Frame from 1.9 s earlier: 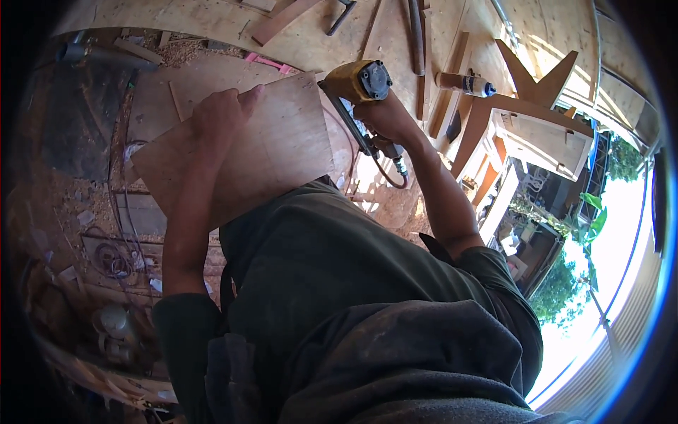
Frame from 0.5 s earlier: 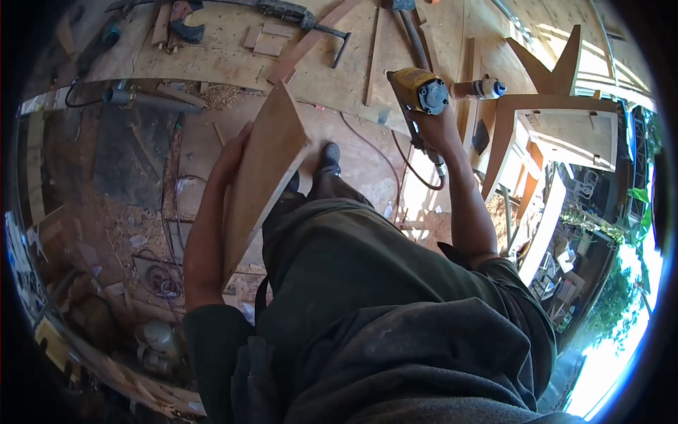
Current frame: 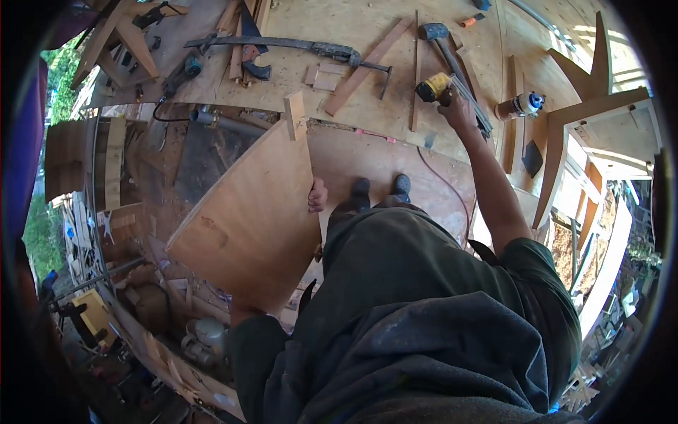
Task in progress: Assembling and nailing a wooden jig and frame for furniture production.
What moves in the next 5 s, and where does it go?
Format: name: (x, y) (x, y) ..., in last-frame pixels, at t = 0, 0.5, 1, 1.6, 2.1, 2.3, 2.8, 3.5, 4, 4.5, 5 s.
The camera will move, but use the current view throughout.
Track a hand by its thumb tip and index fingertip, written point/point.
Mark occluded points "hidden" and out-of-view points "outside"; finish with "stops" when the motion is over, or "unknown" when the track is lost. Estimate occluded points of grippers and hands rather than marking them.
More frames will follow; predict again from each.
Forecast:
plywood panel with two small corner tabs: (254, 217) (269, 258) (310, 232) (227, 93) (275, 166) (281, 172) (243, 203) (180, 255) (127, 202) (102, 181) (113, 139)
claw hammer with red and black handle: hidden hidden hidden hidden (148, 53) (148, 53) (148, 53) (148, 53) (148, 53) (160, 40) (113, 105)
left hand: (294, 176)/(303, 190) (309, 189)/(331, 204) (275, 260)/(312, 262) (193, 100)/(191, 106) (246, 158)/(245, 163) (255, 160)/(251, 165) (211, 201)/(218, 217) (161, 261)/(169, 261) (112, 209)/(118, 218) (89, 187)/(93, 195) (103, 135)/(106, 139)
right hand: (439, 103)/(448, 84) (392, 153)/(355, 125) (401, 142)/(383, 122) (307, 55)/(305, 59) (447, 56)/(463, 51) (452, 60)/(464, 56) (424, 29)/(433, 18) (131, 99)/(133, 105) (147, 51)/(158, 48) (157, 30)/(165, 29) (116, 102)/(118, 106)

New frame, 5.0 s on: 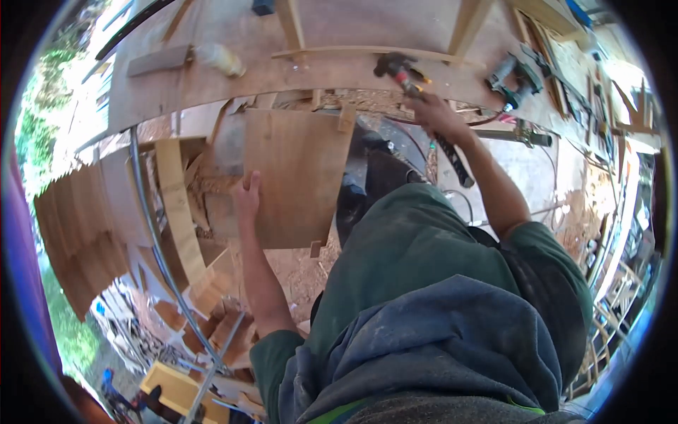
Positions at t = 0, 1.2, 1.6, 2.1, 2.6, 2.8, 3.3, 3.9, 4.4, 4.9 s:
plywood panel with two small corner tabs: (295, 175) (312, 148) (315, 150) (314, 149) (316, 147) (318, 151) (320, 150) (320, 152) (276, 156) (317, 99)
claw hammer with red and black handle: (418, 104) (400, 64) (405, 63) (373, 77) (395, 62) (389, 87) (382, 82) (387, 104) (418, 136) (485, 95)
left hand: (257, 173)/(253, 180) (284, 145)/(280, 151) (289, 145)/(285, 149) (289, 141)/(284, 148) (289, 141)/(284, 147) (289, 144)/(283, 152) (290, 143)/(282, 152) (290, 145)/(284, 149) (240, 166)/(244, 164) (283, 116)/(296, 124)
right hand: (411, 96)/(412, 105) (371, 43)/(381, 58) (379, 58)/(390, 66) (363, 87)/(373, 85) (378, 60)/(385, 63) (379, 89)/(387, 83) (372, 90)/(382, 86) (375, 107)/(387, 104) (404, 136)/(411, 144) (473, 90)/(478, 108)

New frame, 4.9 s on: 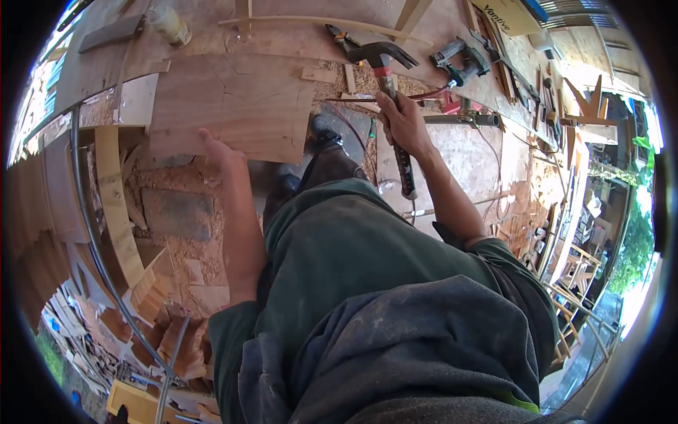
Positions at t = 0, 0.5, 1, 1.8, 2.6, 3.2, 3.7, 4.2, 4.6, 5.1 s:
plywood panel with two small corner tabs: (233, 108) (213, 134) (215, 135) (216, 132) (217, 133) (211, 128) (211, 127) (208, 128) (204, 134) (211, 141)
claw hammer with red and black handle: (392, 101) (316, 120) (309, 88) (314, 87) (315, 104) (310, 104) (299, 101) (362, 112) (348, 135) (325, 141)
left hand: (199, 128)/(215, 133) (205, 151)/(209, 154) (206, 151)/(210, 154) (207, 145)/(210, 151) (207, 145)/(208, 151) (206, 148)/(200, 151) (209, 160)/(202, 141) (210, 158)/(211, 138) (204, 165)/(206, 139) (215, 170)/(212, 148)
right hand: (381, 95)/(387, 113) (311, 126)/(324, 124) (306, 101)/(313, 92) (302, 88)/(308, 83) (300, 98)/(312, 98) (295, 100)/(307, 98) (288, 102)/(302, 103) (349, 100)/(354, 112) (339, 128)/(344, 142) (321, 135)/(326, 147)

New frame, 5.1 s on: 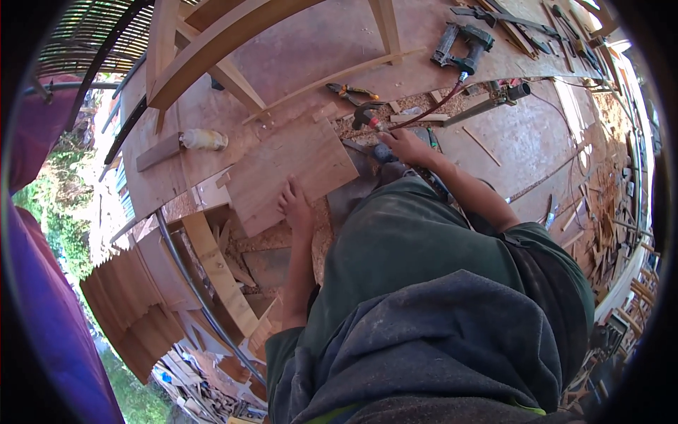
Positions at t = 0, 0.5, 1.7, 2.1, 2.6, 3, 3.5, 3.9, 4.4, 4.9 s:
plywood panel with two small corner tabs: (288, 172) (312, 183) (315, 180) (317, 178) (323, 176) (320, 185) (292, 235) (286, 254) (338, 216) (460, 153)
claw hammer with red and black handle: (389, 138) (412, 126) (356, 115) (354, 122) (348, 111) (354, 109) (372, 91) (318, 45) (338, 31) (338, 31)
left hand: (300, 196)/(290, 177) (281, 205)/(283, 193) (278, 167)/(279, 174) (281, 165)/(281, 172) (282, 163)/(280, 168) (278, 173)/(277, 178) (259, 256)/(262, 255) (272, 291)/(271, 292) (335, 244)/(335, 234) (432, 207)/(437, 193)
right hand: (382, 134)/(393, 144) (400, 122)/(412, 139) (346, 121)/(358, 119) (345, 124)/(358, 120) (339, 119)/(352, 114) (346, 118)/(361, 114) (363, 98)/(376, 92) (314, 72)/(316, 55) (394, 154)/(391, 161) (525, 144)/(515, 145)

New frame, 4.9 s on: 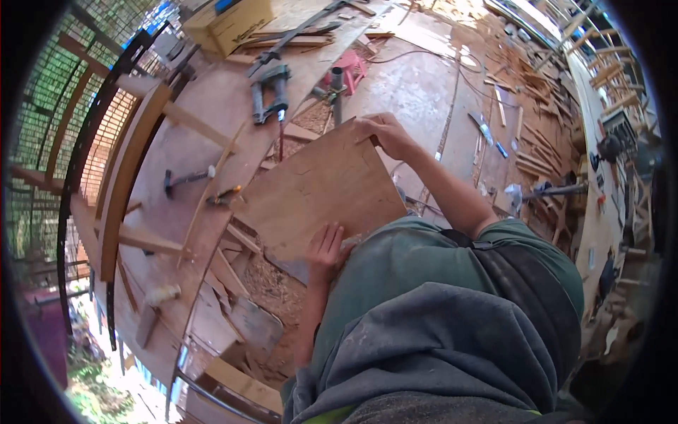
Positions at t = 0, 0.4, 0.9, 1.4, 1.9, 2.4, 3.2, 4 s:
plywood panel with two small corner tabs: (318, 191) (421, 96) (450, 46) (465, 0) outside outside outside outside
left hand: (342, 244)/(334, 233) (298, 97)/(294, 98) (378, 22)/(375, 26) outside outside outside outside outside
right hand: (357, 126)/(355, 134) (473, 63)/(463, 64) (498, 44)/(495, 47) (521, 7)/(518, 7) outside outside outside outside

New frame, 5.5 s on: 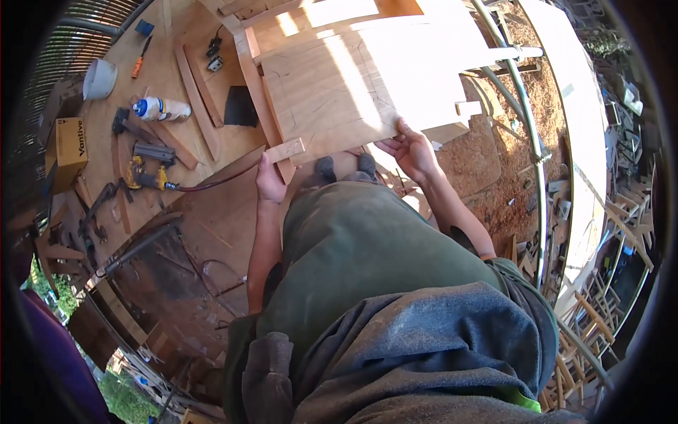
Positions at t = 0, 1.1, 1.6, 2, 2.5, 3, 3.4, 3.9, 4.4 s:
plywood panel with two small corner tabs: (360, 90) (356, 90) (367, 103) (368, 101) (376, 106) (361, 102) (356, 100) (357, 101) (358, 95)
left hand: (261, 155)/(280, 136) (283, 159)/(283, 138) (300, 168)/(286, 136) (264, 161)/(284, 135) (277, 83)/(290, 78) (280, 78)/(284, 76) (271, 91)/(282, 85) (288, 105)/(284, 94) (292, 112)/(292, 99)
right hand: (402, 120)/(385, 120) (400, 122)/(386, 121) (416, 135)/(404, 131) (421, 137)/(409, 134) (425, 137)/(412, 134) (414, 136)/(402, 133) (410, 132)/(397, 131) (409, 129)/(397, 131) (362, 146)/(356, 149)

